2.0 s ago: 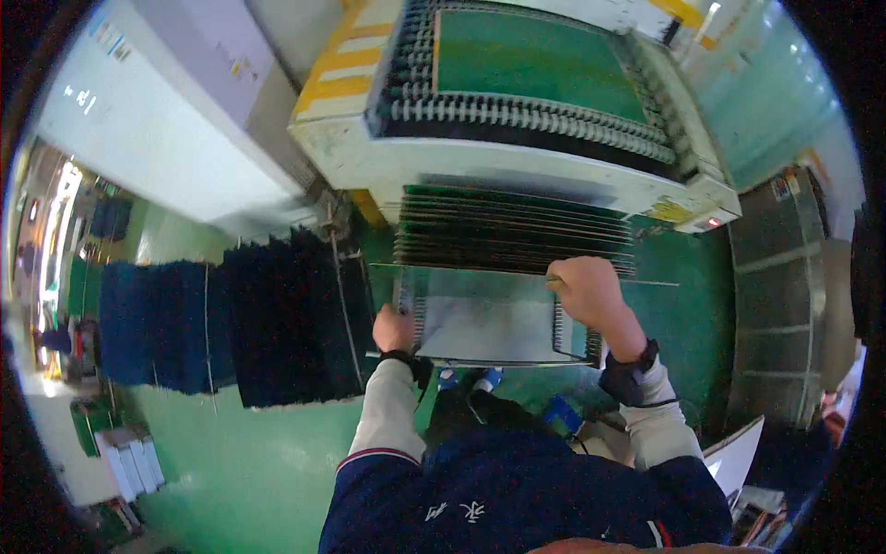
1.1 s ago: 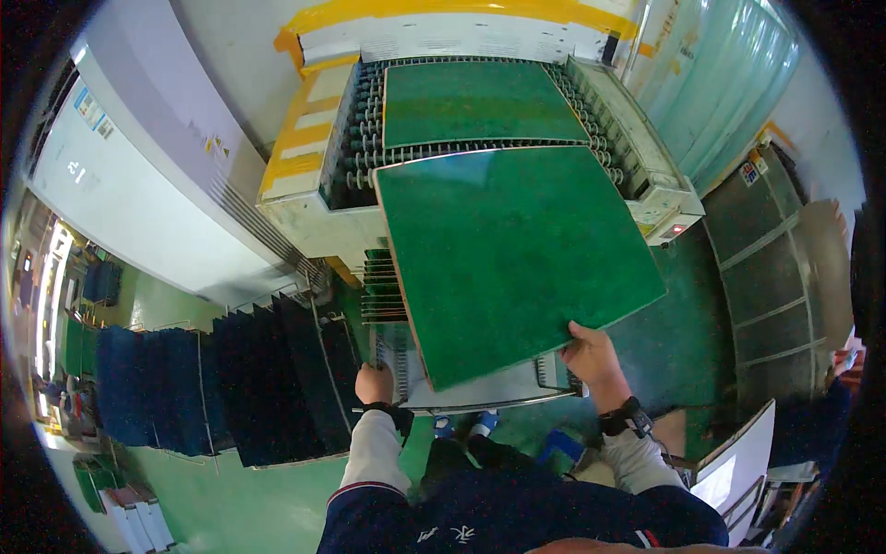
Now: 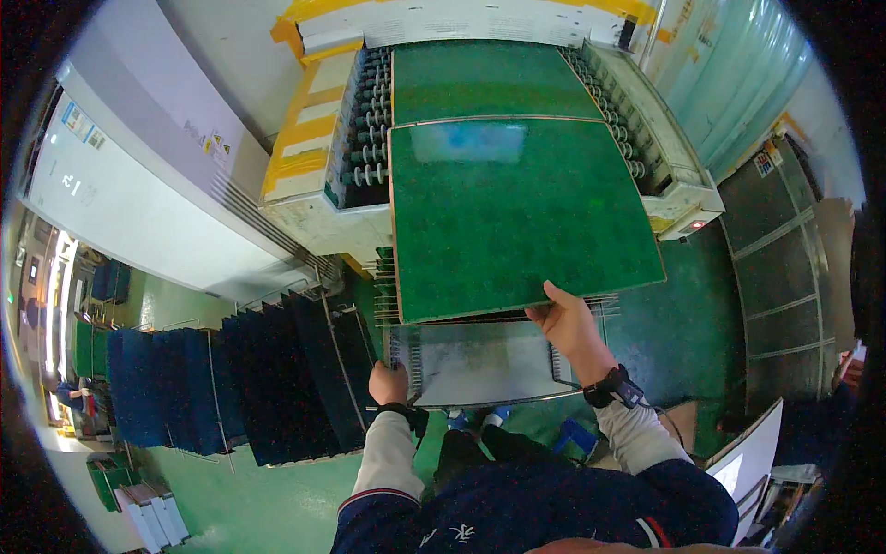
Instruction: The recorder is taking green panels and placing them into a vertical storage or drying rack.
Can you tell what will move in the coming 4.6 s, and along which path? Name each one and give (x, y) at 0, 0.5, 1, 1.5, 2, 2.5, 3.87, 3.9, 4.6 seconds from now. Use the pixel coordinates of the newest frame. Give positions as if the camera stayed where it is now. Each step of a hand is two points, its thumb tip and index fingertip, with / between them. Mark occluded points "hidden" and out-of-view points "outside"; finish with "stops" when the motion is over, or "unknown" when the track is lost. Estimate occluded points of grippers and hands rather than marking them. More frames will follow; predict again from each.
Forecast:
green circuit board panel: (515, 215) (519, 204) (518, 193) (517, 186) (510, 180) (506, 173) (527, 151) stops
right hand: (549, 283)/(546, 288) (546, 275)/(542, 274) (546, 265)/(542, 270) (545, 254)/(540, 251) (544, 243)/(538, 247) (542, 238)/(537, 241) (452, 510)/(437, 517) (450, 512)/(435, 519) (476, 517)/(452, 525)

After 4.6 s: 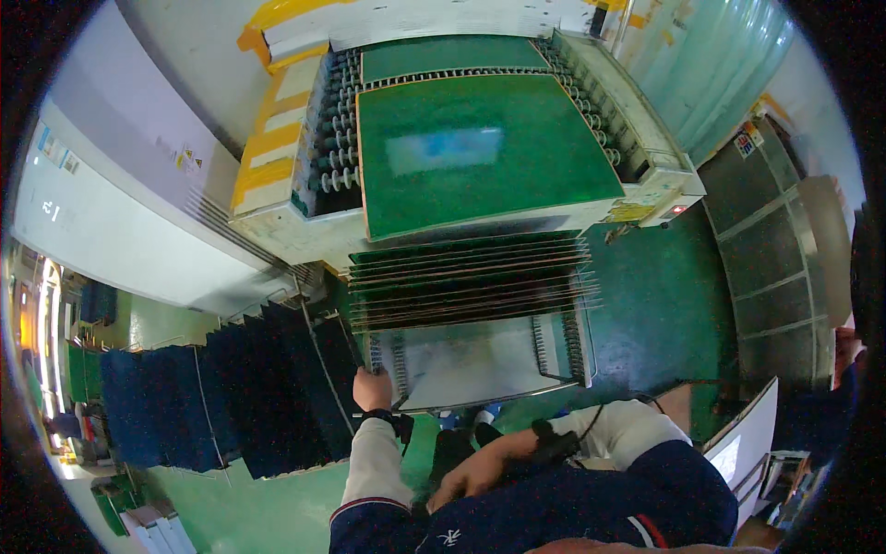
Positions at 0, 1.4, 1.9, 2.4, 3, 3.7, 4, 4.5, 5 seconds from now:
right hand: (467, 519)/(445, 528) (457, 506)/(440, 507) (434, 515)/(428, 523) (439, 525)/(432, 520) (453, 524)/(443, 523) (503, 357)/(495, 333) (501, 357)/(492, 331) (497, 351)/(491, 331) (492, 341)/(496, 332)

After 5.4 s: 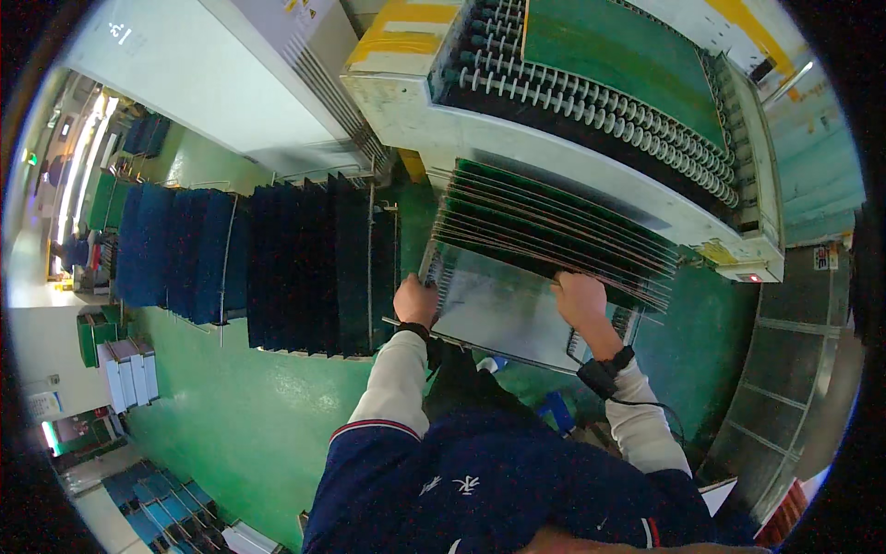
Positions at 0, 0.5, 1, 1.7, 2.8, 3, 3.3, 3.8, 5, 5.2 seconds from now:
green circuit board panel: (543, 267) (547, 276) (621, 233) (633, 191) (626, 151) (627, 138) (625, 132) (626, 125) (632, 116) (633, 113)
right hand: (554, 288)/(561, 286) (554, 296)/(562, 295) (700, 311)/(699, 297) (659, 269)/(654, 265) (643, 232)/(638, 231) (639, 217)/(635, 217) (634, 209)/(630, 210) (639, 202)/(635, 206) (639, 195)/(636, 199) (639, 193)/(636, 197)

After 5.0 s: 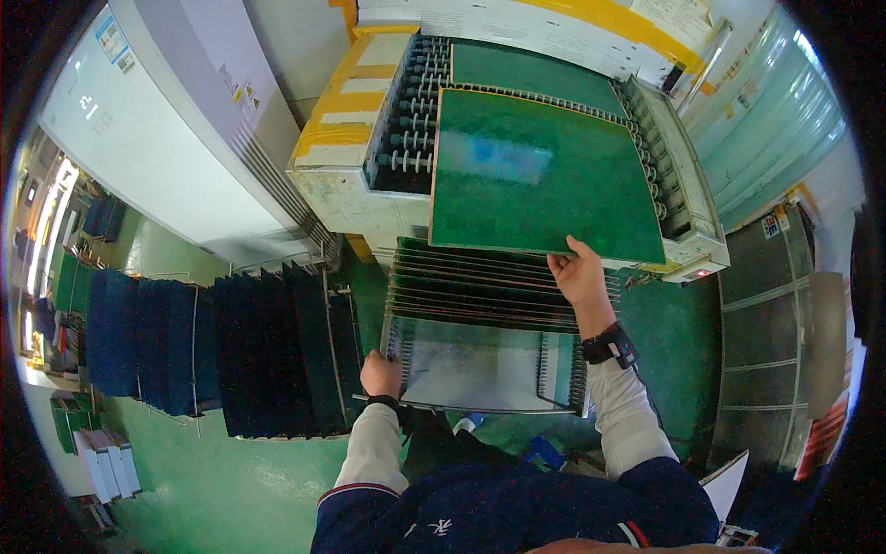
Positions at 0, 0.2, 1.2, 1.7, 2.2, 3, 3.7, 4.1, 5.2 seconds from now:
green circuit board panel: (543, 172) (543, 170) (552, 129) stops
right hand: (570, 235)/(569, 240) (570, 234)/(568, 238) (534, 308)/(530, 304) (524, 355)/(520, 336) (518, 352)/(520, 338) (520, 339)/(529, 336) stops

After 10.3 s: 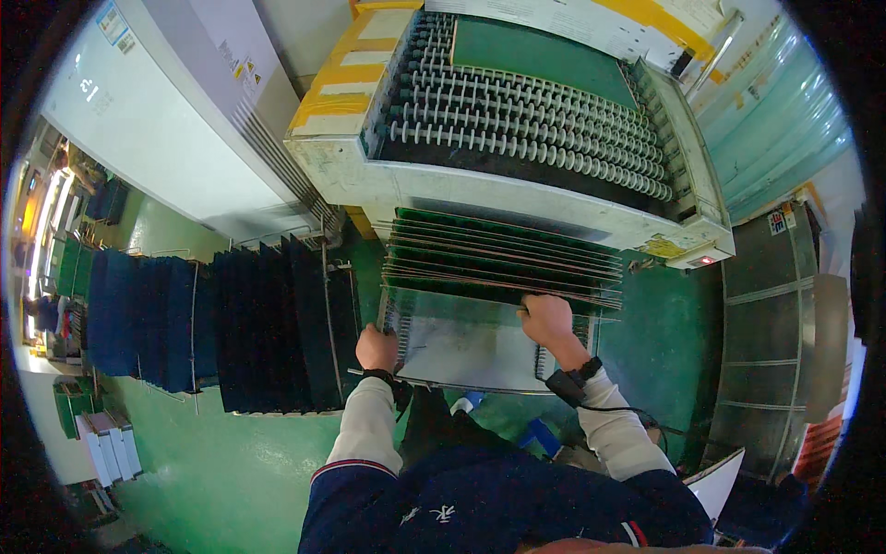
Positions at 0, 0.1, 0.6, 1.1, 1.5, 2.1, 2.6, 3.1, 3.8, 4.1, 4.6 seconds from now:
green circuit board panel: (500, 295) (499, 295) (500, 294) (500, 294) (500, 294) (498, 291) (500, 298) (570, 197) (558, 135) (537, 108) (534, 99)
right hand: (519, 314)/(527, 310) (519, 314)/(527, 310) (519, 314)/(529, 310) (518, 314)/(528, 310) (519, 314)/(528, 310) (522, 311)/(528, 310) (524, 321)/(529, 318) (670, 279)/(671, 264) (593, 187)/(590, 184) (555, 163)/(540, 170) (536, 155)/(532, 160)

